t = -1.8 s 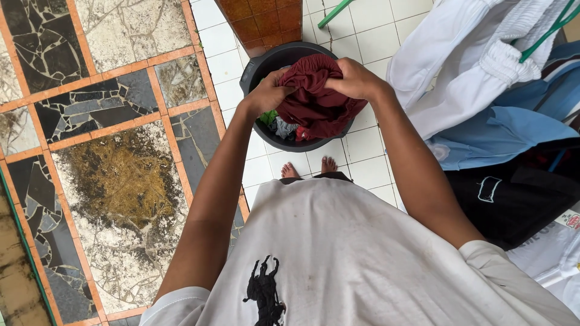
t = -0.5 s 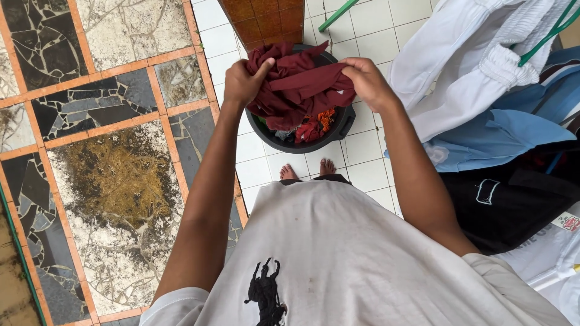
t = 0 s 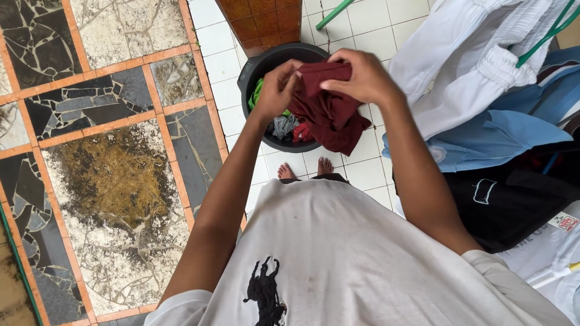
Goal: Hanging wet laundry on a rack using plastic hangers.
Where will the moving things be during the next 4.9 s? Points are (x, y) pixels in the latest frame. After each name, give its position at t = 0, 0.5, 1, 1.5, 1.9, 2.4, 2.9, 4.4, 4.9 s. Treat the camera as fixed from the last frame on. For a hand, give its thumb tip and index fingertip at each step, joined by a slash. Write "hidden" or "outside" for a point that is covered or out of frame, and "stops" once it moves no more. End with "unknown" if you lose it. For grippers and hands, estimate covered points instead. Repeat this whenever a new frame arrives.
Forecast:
maroon shorts: (326, 104) (309, 85) (299, 89) (316, 79) (324, 90) (289, 104) (298, 108) (286, 86) (280, 91)
left hand: (301, 71)/(308, 74) (267, 69)/(278, 53) (280, 56)/(275, 70) (295, 98)/(277, 117) (279, 104)/(280, 103) (291, 91)/(282, 74) (285, 86)/(276, 84) (276, 62)/(275, 62) (251, 63)/(255, 69)
right hand: (326, 80)/(327, 68) (337, 72)/(343, 64) (300, 91)/(322, 69) (335, 47)/(333, 54) (376, 52)/(377, 49) (310, 74)/(305, 74) (305, 84)/(304, 72) (320, 81)/(317, 68) (342, 55)/(348, 45)

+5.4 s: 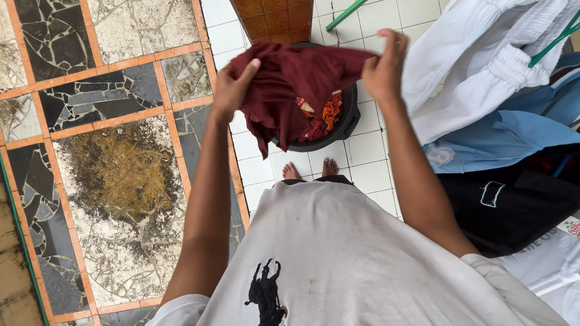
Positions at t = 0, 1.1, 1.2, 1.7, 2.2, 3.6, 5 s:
maroon shorts: (292, 83) (306, 101) (305, 103) (309, 101) (300, 104) (291, 90) (305, 109)
left hand: (258, 61)/(260, 63) (258, 104)/(263, 91) (265, 102)/(263, 89) (267, 104)/(257, 92) (256, 88)/(261, 92) (306, 66)/(304, 63) (297, 81)/(301, 72)
right hand: (374, 62)/(373, 40) (387, 67)/(372, 67) (385, 72)/(372, 71) (381, 82)/(361, 72) (368, 88)/(367, 91) (307, 76)/(312, 71) (321, 100)/(326, 76)

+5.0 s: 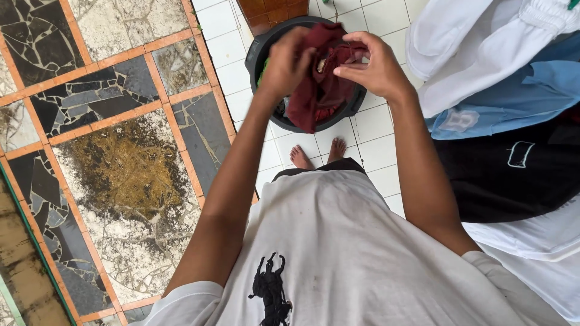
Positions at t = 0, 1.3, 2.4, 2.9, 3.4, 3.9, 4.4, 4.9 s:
maroon shorts: (320, 80) (351, 78) (447, 274) outside outside outside outside outside
left hand: (311, 49)/(314, 39) (358, 115)/(372, 103) (464, 272)/(478, 262) outside outside outside outside outside
right hand: (337, 68)/(341, 41) (371, 88)/(372, 74) (481, 277)/(488, 268) outside outside outside outside outside

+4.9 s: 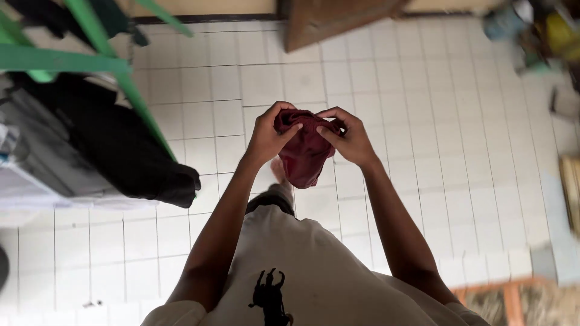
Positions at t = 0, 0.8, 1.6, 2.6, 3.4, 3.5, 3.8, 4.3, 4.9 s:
maroon shorts: (304, 149) (199, 27) (183, 17) outside outside outside outside outside outside
left hand: (300, 128)/(295, 114) (176, 16)/(160, 10) (165, 21)/(144, 23) (165, 12)/(150, 25) outside outside outside outside outside
right hand: (318, 130)/(317, 119) outside (159, 4)/(144, 9) outside/(142, 8) outside outside outside outside outside

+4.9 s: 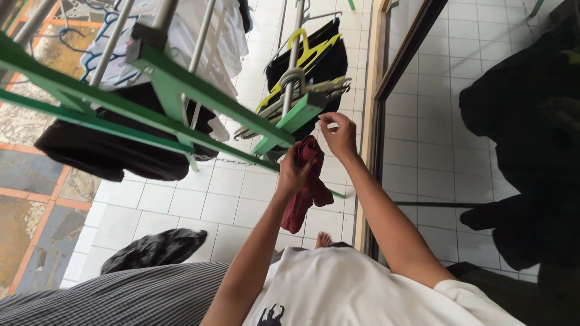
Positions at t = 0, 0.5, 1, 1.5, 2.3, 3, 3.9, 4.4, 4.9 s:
maroon shorts: (306, 183) (315, 170) (313, 165) (320, 159) (318, 204) (312, 192) (300, 195) (298, 198) (303, 202)
dark gray plastic hanger: hidden hidden (301, 102) (303, 102) (326, 156) (331, 155) (327, 155) (327, 154) (349, 171)
left hand: (314, 160)/(300, 143) (319, 141)/(304, 128) (316, 146)/(306, 136) (328, 143)/(315, 125) (333, 190)/(324, 168) (324, 185)/(319, 160) (316, 185)/(314, 162) (315, 187)/(311, 163) (320, 199)/(318, 172)
right hand: (320, 121)/(320, 118) (313, 98)/(313, 90) (311, 100)/(308, 96) (327, 99)/(326, 98) (339, 167)/(338, 163) (337, 161)/(334, 158) (330, 167)/(331, 169) (328, 165)/(327, 165) (342, 180)/(346, 183)

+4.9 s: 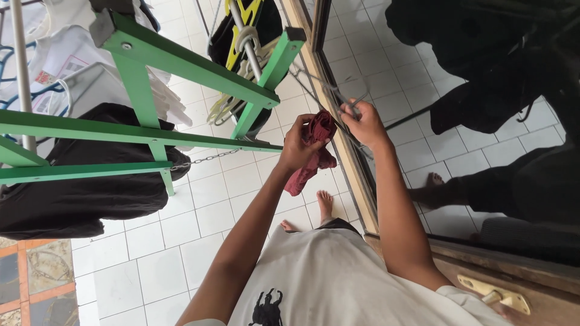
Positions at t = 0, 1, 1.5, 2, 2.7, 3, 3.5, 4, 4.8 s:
maroon shorts: (314, 152) (325, 173) (322, 189) (297, 210) (277, 204) (270, 208) (251, 219) (247, 226) (247, 214)
dark gray plastic hanger: (343, 104) (342, 140) (351, 147) (356, 168) (341, 172) (329, 175) (303, 190) (295, 184) (281, 176)
left hand: (329, 141)/(315, 118) (315, 180)/(310, 165) (282, 177)/(282, 173) (296, 184)/(295, 177) (273, 180)/(271, 176) (265, 181)/(262, 177) (249, 201)/(250, 195) (242, 197)/(244, 193) (260, 185)/(256, 172)
right hand: (340, 115)/(345, 116) (338, 150)/(340, 149) (359, 152)/(360, 153) (373, 160)/(368, 165) (356, 164)/(353, 176) (340, 167)/(339, 176) (313, 182)/(311, 186) (306, 175)/(304, 180) (288, 168)/(294, 179)

